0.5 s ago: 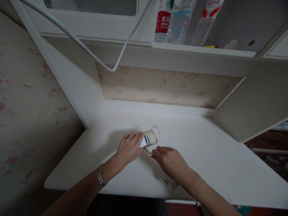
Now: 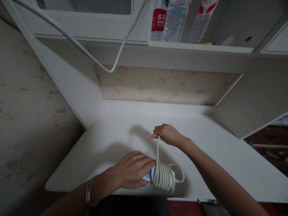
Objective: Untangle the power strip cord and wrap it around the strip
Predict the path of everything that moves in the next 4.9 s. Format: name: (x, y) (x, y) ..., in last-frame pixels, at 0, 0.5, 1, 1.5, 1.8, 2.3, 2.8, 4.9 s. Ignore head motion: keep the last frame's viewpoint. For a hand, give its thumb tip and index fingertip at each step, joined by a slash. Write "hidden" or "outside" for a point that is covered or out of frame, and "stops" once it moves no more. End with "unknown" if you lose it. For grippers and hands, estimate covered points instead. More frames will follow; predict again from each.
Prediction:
white and blue power strip with cord: (159, 176) (149, 145) (150, 145) (157, 166) (156, 165) (149, 156) (152, 146) (192, 127)
left hand: (149, 181)/(154, 167) (142, 154)/(143, 141) (146, 153)/(145, 140) (150, 170)/(152, 161) (150, 172)/(149, 156) (145, 163)/(148, 143) (149, 154)/(144, 137) (134, 153)/(136, 153)

